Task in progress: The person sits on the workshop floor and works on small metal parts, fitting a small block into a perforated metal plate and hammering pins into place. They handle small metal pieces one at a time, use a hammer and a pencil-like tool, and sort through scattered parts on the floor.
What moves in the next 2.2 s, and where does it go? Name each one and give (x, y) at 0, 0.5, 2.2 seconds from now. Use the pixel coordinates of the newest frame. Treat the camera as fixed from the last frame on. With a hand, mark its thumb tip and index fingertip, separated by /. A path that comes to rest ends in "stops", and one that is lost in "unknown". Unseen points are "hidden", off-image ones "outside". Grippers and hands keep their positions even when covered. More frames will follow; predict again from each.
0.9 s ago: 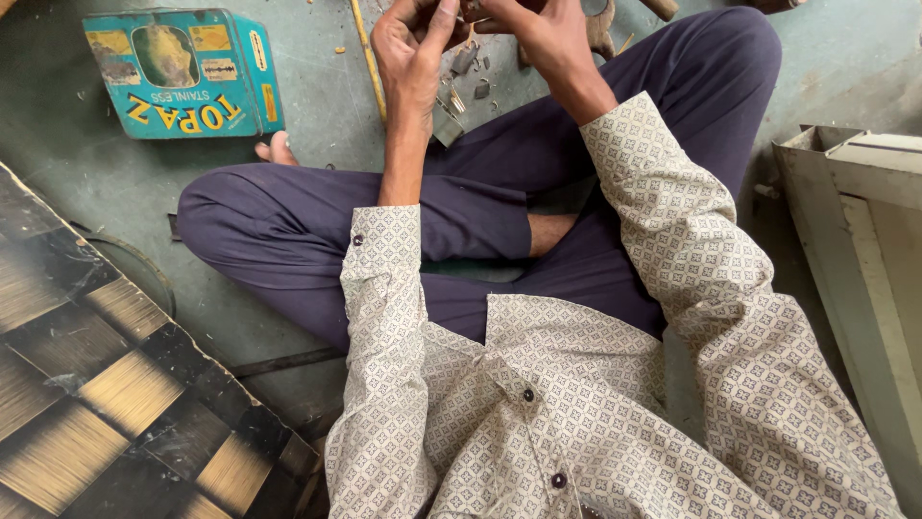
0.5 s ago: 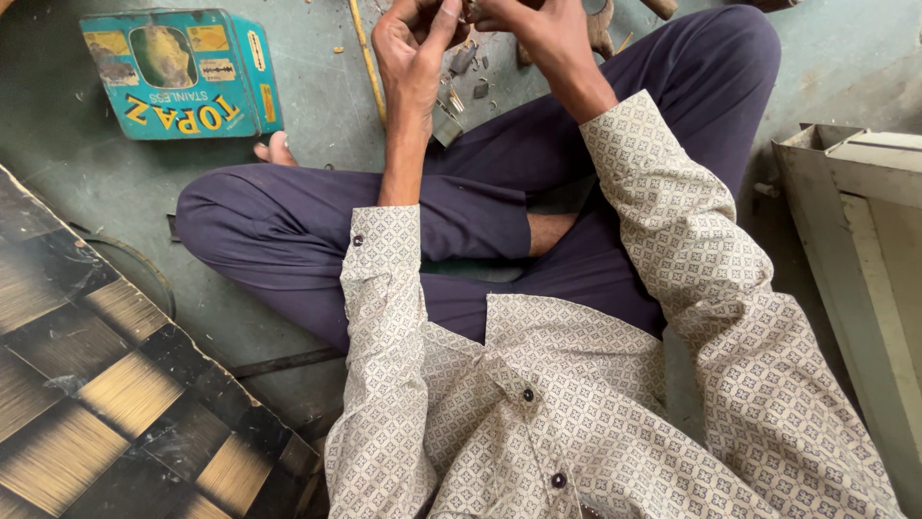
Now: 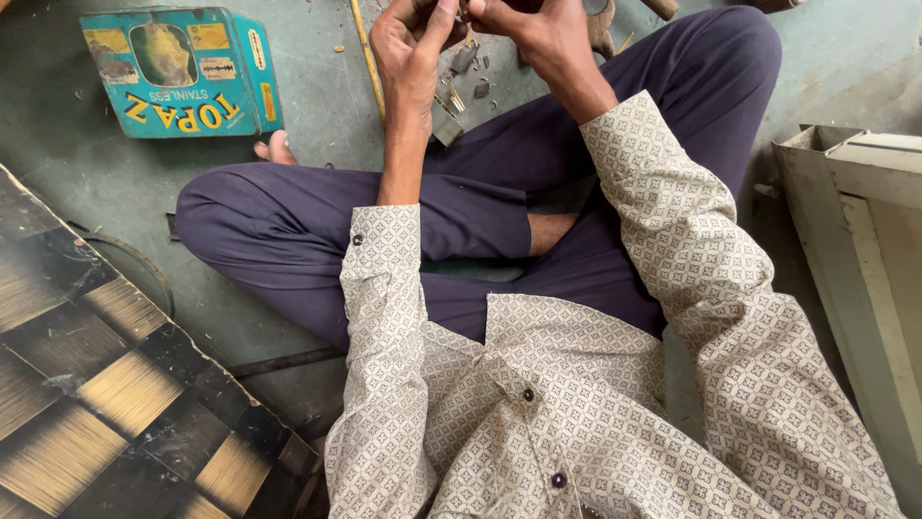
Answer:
small metal block assembly: (451, 20) (447, 24) (432, 11)
left hand: outside/(454, 4) (453, 4)/(456, 7) outside/(429, 0)

